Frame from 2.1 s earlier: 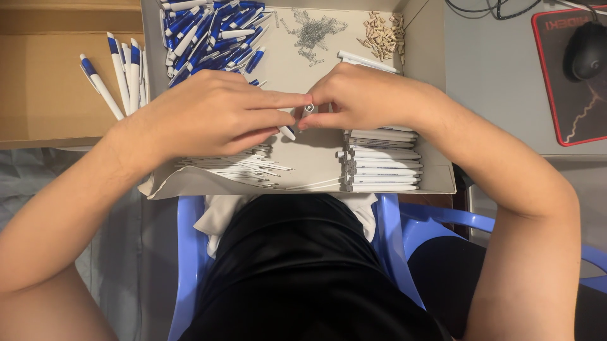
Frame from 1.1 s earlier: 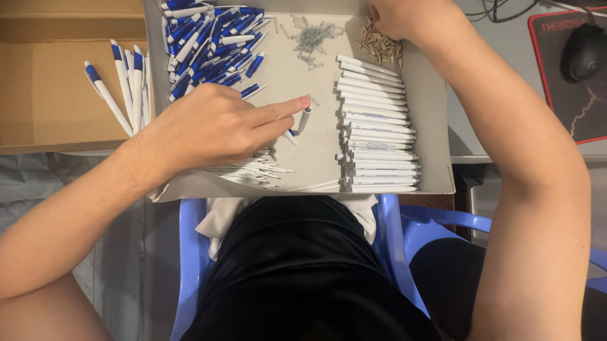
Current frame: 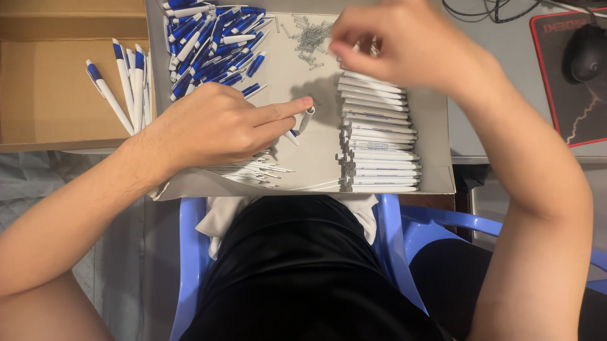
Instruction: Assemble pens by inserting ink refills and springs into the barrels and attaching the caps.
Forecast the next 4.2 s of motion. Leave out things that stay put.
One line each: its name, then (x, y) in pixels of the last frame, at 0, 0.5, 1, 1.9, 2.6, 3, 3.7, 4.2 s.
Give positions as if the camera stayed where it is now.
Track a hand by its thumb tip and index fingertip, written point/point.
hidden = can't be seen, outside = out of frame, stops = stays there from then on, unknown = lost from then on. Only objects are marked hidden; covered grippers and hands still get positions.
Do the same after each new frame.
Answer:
right hand: (336, 49)/(340, 54) (322, 102)/(302, 105) (329, 117)/(315, 115) (314, 115)/(309, 114) (314, 112)/(306, 108) (312, 106)/(304, 104) (309, 110)/(307, 108) (306, 112)/(296, 104)

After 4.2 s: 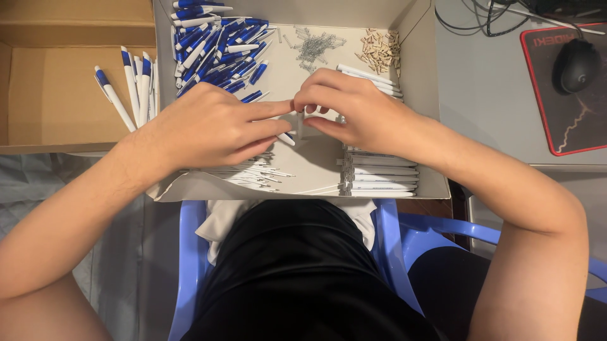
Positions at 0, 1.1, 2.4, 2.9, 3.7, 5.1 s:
white pen barrel: (300, 124) (316, 104) (338, 120) (342, 135) (334, 117) (334, 134)
blue and white pen cap: (285, 138) (281, 99) (294, 124) (304, 137) (288, 121) (294, 137)
left hand: (270, 132)/(280, 126) (272, 108)/(276, 96) (288, 130)/(297, 121) (305, 152)/(309, 136) (292, 127)/(295, 120) (301, 141)/(304, 135)
right hand: (309, 119)/(299, 111) (309, 108)/(294, 102) (316, 131)/(302, 108) (319, 146)/(318, 126) (370, 116)/(360, 108) (370, 133)/(354, 135)

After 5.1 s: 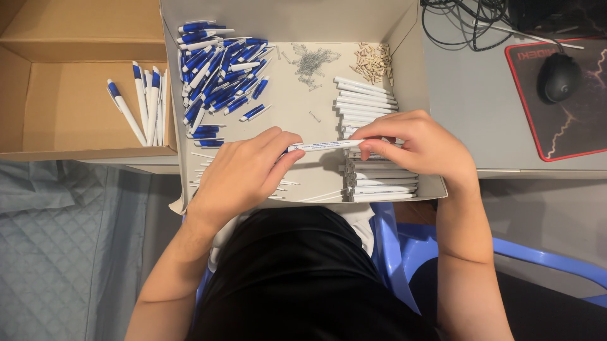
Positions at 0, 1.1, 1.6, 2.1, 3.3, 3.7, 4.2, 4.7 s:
right hand: (364, 143)/(349, 145) (363, 147)/(356, 144) (364, 141)/(358, 152) (363, 152)/(353, 140) (363, 143)/(359, 155) (362, 140)/(362, 159) (363, 153)/(353, 143) (362, 153)/(356, 149)

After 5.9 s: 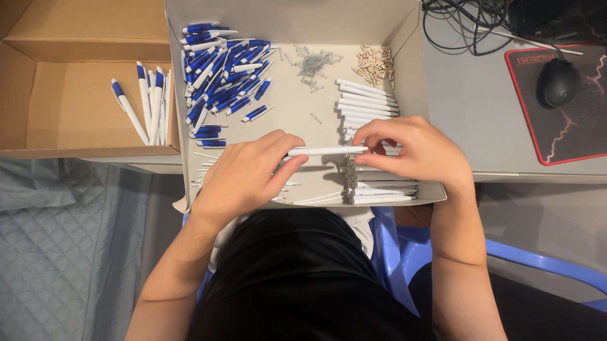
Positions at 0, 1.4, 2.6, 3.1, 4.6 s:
white pen barrel: (330, 151) (329, 150) (329, 151) (333, 152) (156, 75)
blue and white pen cap: (288, 153) (288, 154) (288, 155) hidden (32, 27)
left hand: (300, 159)/(303, 150) (301, 162)/(304, 150) (302, 160)/(305, 150) (299, 156)/(304, 154) (96, 35)/(87, 42)
right hand: (362, 158)/(352, 146) (362, 145)/(358, 159) (363, 147)/(356, 158) (362, 150)/(355, 154) (356, 153)/(354, 156)

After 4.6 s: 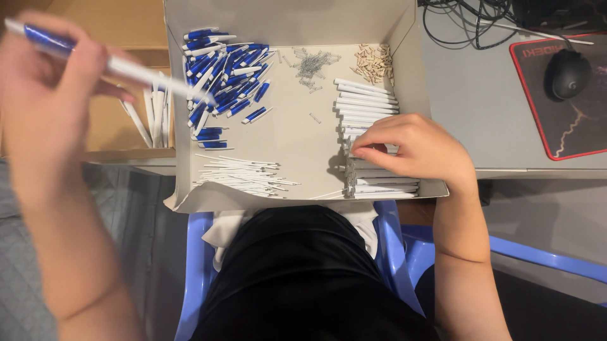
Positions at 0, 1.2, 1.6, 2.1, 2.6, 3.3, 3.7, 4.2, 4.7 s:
white pen barrel: (152, 79) (159, 113) (165, 111) stops
blue and white pen cap: (44, 37) hidden hidden (159, 83) stops
thin white ink refill: hidden hidden hidden hidden (271, 160) (319, 103) (326, 111) (325, 115) (334, 104)
small metal spring: (314, 117) (314, 117) (314, 117) (314, 117) (314, 117) (314, 117) (319, 127) (315, 130) (351, 137)
left hand: (102, 42)/(94, 50) (164, 83)/(160, 72) (163, 65)/(153, 61) (244, 145)/(241, 157) (254, 144)/(246, 155) (305, 104)/(308, 115) (312, 113)/(306, 118) (316, 113)/(310, 118) (348, 134)/(345, 139)
right hand: (357, 151)/(356, 155) (358, 151)/(355, 154) (358, 151)/(355, 154) (360, 150)/(359, 154) (360, 150)/(359, 155) (360, 150)/(359, 155) (361, 150)/(359, 155) (360, 151)/(359, 155) (365, 145)/(364, 139)

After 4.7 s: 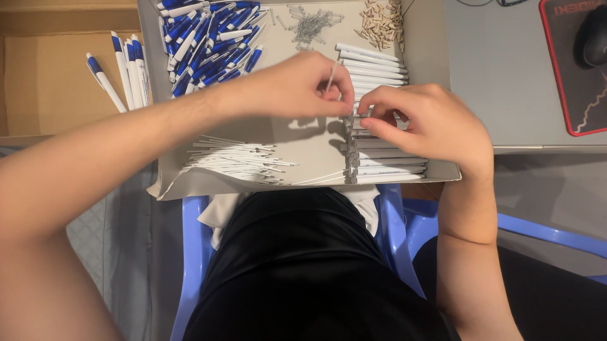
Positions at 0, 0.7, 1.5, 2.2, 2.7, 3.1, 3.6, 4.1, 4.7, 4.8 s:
thin white ink refill: (332, 76) (337, 97) (332, 121) (333, 122) (321, 109) (285, 100) (274, 108) (266, 108) (269, 112) (271, 116)
small metal spring: (353, 114) (356, 117) (355, 115) (346, 120) (333, 110) (290, 99) (277, 107) (269, 107) (271, 112) (272, 116)
white pen barrel: (366, 53) (366, 53) (366, 53) (366, 53) (366, 53) (366, 53) (358, 56) (344, 38) (306, 115) (302, 118)
left hand: (348, 109)/(344, 115) (349, 114)/(350, 117) (331, 131)/(309, 139) (342, 134)/(325, 130) (323, 116)/(326, 106) (274, 105)/(266, 106) (265, 121)/(247, 118) (256, 118)/(234, 116) (255, 122)/(237, 114) (251, 124)/(241, 118)
right hand: (367, 121)/(366, 115) (368, 120)/(370, 128) (371, 113)/(369, 118) (364, 122)/(364, 124) (372, 121)/(368, 122) (364, 51)/(362, 53) (360, 49)/(359, 56) (350, 50)/(351, 43) (313, 120)/(314, 112) (311, 122)/(310, 113)

